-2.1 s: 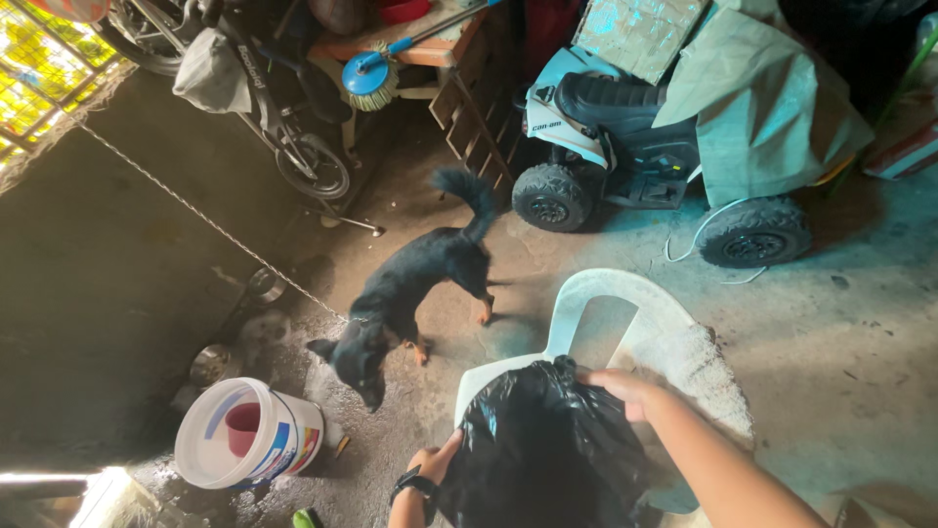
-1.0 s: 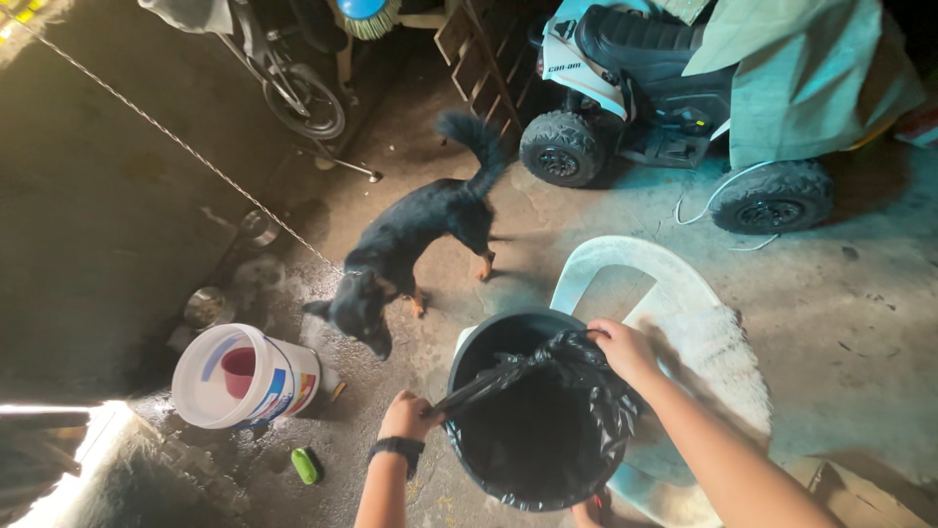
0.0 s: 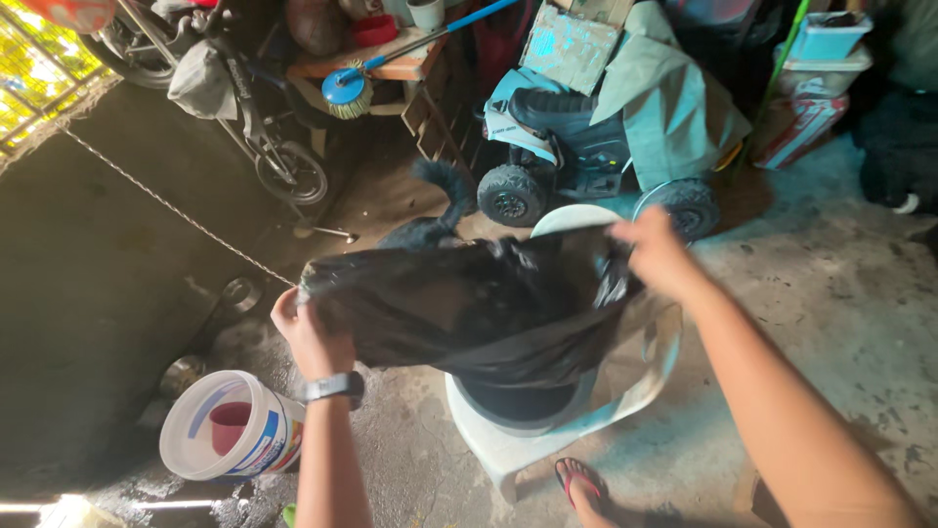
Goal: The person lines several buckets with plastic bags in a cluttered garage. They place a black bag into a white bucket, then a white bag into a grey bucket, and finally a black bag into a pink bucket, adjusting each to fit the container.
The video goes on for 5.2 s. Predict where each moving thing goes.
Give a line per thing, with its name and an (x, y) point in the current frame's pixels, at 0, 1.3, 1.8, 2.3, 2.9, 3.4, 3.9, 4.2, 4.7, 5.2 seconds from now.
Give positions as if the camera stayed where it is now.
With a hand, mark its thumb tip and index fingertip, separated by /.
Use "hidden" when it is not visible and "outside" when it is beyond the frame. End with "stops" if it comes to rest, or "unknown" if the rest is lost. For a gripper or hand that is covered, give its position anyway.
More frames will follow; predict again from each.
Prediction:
black plastic bag: (476, 305) (499, 332) (528, 346) (524, 368) (514, 364) (505, 348) (499, 343) (494, 327) (480, 314) (447, 273)
left hand: (340, 331)/(324, 294) (384, 397)/(392, 375) (480, 298)/(471, 283) (467, 295)/(461, 284) (432, 276)/(424, 277) (380, 268)/(405, 260) (387, 255)/(436, 258) (425, 312)/(406, 271) (276, 350)/(277, 325) (299, 369)/(291, 341)
right hand: (623, 247)/(616, 229) (597, 301)/(585, 252) (543, 276)/(547, 228) (509, 278)/(500, 272) (487, 276)/(478, 264) (483, 284)/(476, 271) (488, 251)/(479, 227) (534, 215)/(523, 195) (595, 203)/(576, 207) (612, 250)/(593, 247)

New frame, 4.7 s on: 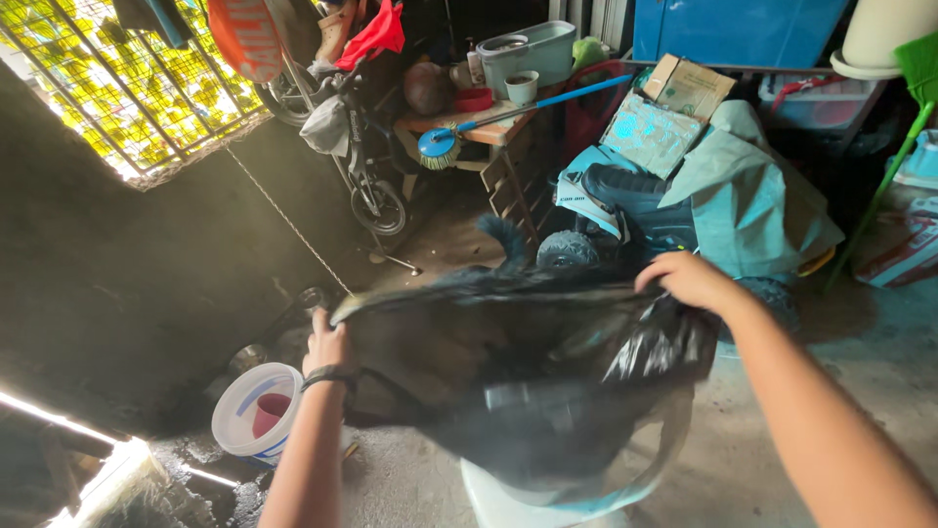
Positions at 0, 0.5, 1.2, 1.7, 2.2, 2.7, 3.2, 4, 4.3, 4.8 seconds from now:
black plastic bag: (528, 364) (506, 320) (513, 357) (569, 383) (508, 440) (550, 455) (520, 511) (540, 462) (536, 468) (528, 462)
left hand: (345, 348)/(353, 327) (359, 371)/(360, 345) (499, 385)/(467, 334) (517, 393)/(503, 365) (414, 437)/(367, 415) (506, 501)/(479, 469) (492, 527)/(484, 497) (467, 426)/(453, 405) (435, 432)/(396, 403) (491, 466)/(461, 416)
right hand: (664, 284)/(644, 284) (678, 337)/(659, 330) (567, 348)/(537, 296) (632, 298)/(627, 273) (576, 430)/(607, 373) (570, 429)/(568, 408) (557, 514)/(543, 507) (532, 476)/(526, 445) (558, 429)/(566, 427) (527, 487)/(524, 485)

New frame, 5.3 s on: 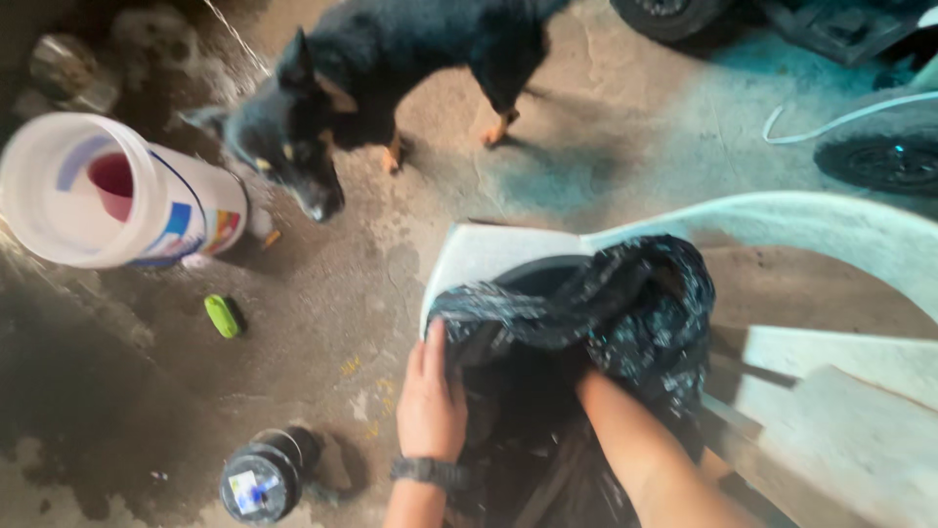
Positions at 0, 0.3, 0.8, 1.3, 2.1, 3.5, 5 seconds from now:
black plastic bag: (564, 374) (567, 378) (555, 401) (541, 405) (513, 379) (528, 368) (549, 356)
black bucket: (557, 374) (557, 374) (561, 410) (540, 409) (519, 363) (519, 363) (551, 380)
left hand: (455, 368)/(435, 320) (465, 378)/(433, 331) (461, 309)/(438, 295) (470, 475)/(424, 412) (364, 437)/(377, 407) (525, 491)/(520, 477) (569, 505)/(627, 496)
right hand: (525, 338)/(530, 326) (515, 375)/(522, 359) (630, 281)/(648, 260) (634, 444)/(659, 402) outside/(554, 507) (550, 506)/(557, 481) (552, 466)/(553, 457)

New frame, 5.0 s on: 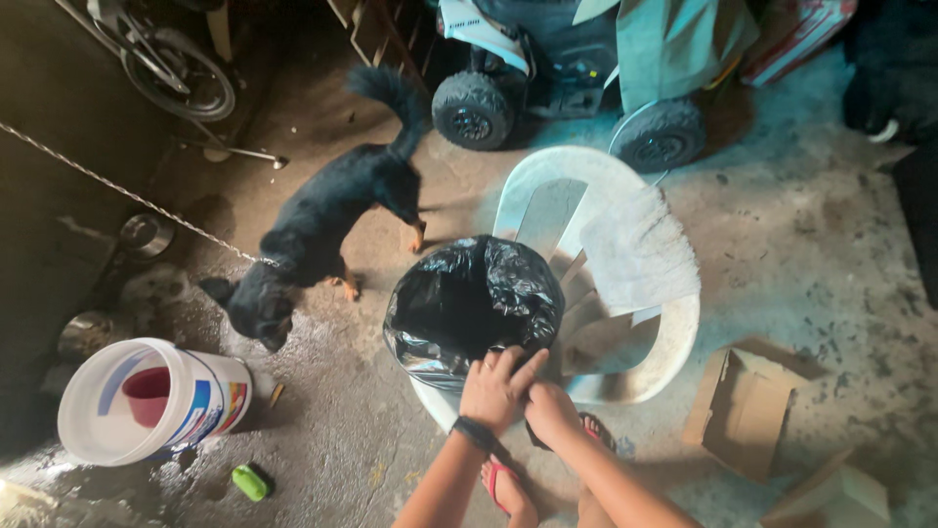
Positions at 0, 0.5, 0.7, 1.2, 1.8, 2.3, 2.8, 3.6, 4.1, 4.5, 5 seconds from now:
black plastic bag: (473, 311) (443, 272) (445, 269) (452, 271) (453, 278) (471, 288) (490, 319) (495, 299) (499, 294) stops
black bucket: (476, 320) (468, 309) (471, 307) (475, 313) (464, 304) (478, 314) (490, 323) (491, 302) (509, 301) stops
left hand: (523, 390)/(544, 354) (486, 318)/(505, 299) (476, 309)/(493, 301) (502, 326)/(512, 295) (499, 331)/(498, 325) (463, 359)/(462, 350) (433, 388)/(433, 390) (440, 396)/(449, 397) (418, 418)/(387, 411) (455, 414)/(438, 393) (415, 412)/(430, 407)
right hand: (527, 399)/(527, 394) (505, 351)/(509, 328) (506, 351)/(505, 332) (501, 330)/(512, 326) (519, 317)/(526, 299) (509, 340)/(496, 327) (519, 398)/(489, 390) (453, 408)/(435, 398) (453, 395)/(446, 392) (456, 396)/(446, 395) (456, 404)/(447, 401)

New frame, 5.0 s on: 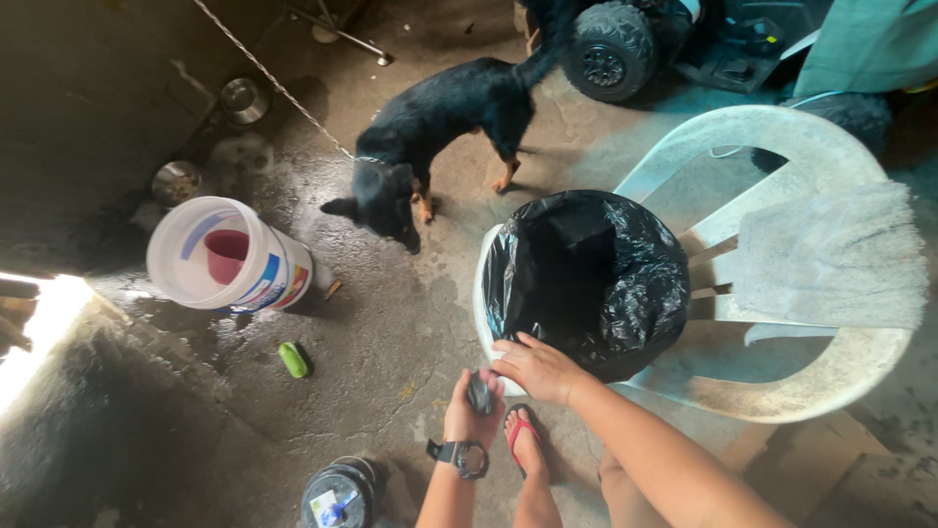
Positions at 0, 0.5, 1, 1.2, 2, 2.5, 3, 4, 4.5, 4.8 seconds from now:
black plastic bag: (585, 285) (591, 289) (585, 304) (582, 308) (582, 288) (591, 288) (592, 290) (585, 303) stops
left hand: (462, 371)/(478, 372) (498, 379)/(493, 367) (530, 408)/(540, 415) (543, 418)/(541, 435) (562, 400)/(564, 390) (569, 385)/(570, 375) (572, 401)/(575, 402) (566, 417)/(557, 404) (556, 411)/(560, 404) (560, 416)/(564, 411)
right hand: (509, 380)/(500, 373) (511, 385)/(501, 378) (555, 437)/(547, 433) (542, 421)/(530, 422) (587, 418)/(582, 411) (600, 393)/(596, 383) (592, 393)/(604, 380) (573, 411)/(598, 392) (576, 407)/(590, 404) (579, 433)/(585, 415)

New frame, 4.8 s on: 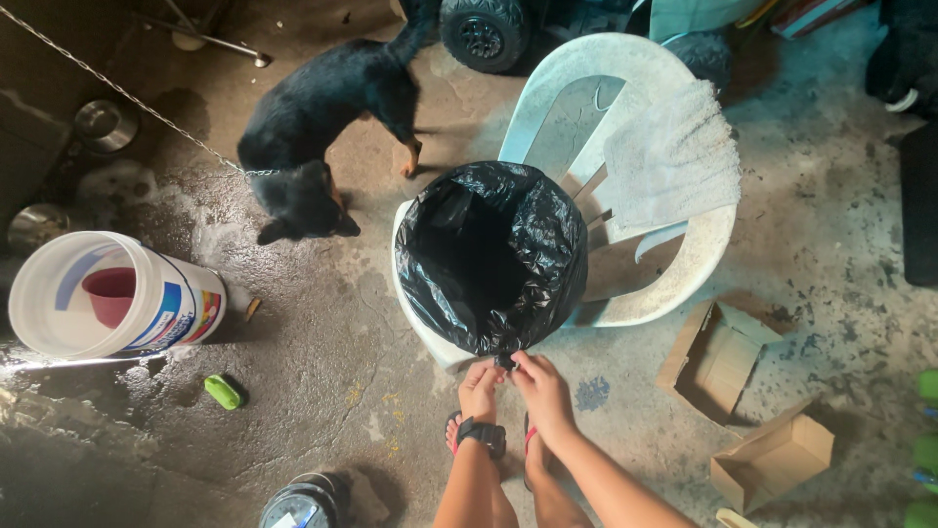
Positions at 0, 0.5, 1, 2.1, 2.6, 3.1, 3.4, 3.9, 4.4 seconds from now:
black plastic bag: (491, 260) (491, 261) (485, 265) (477, 268) (464, 240) (471, 253) (486, 259) (480, 254) (484, 241)
black bucket: (491, 264) (491, 264) (491, 264) (477, 272) (466, 245) (465, 222) (463, 211) (457, 218) (487, 244)
left hand: (498, 368)/(501, 363) (499, 366)/(503, 365) (500, 375)/(502, 371) (469, 344)/(444, 335) (418, 288)/(378, 263) (414, 299)/(382, 256) (417, 295)/(387, 254) (415, 297)/(393, 262) (424, 309)/(373, 305)
right hand: (515, 375)/(516, 357) (518, 364)/(521, 359) (514, 371)/(514, 360) (530, 364)/(525, 340) (516, 296)/(506, 284) (504, 311)/(505, 299) (449, 261)/(455, 252) (448, 285)/(447, 273) (479, 178)/(471, 135)

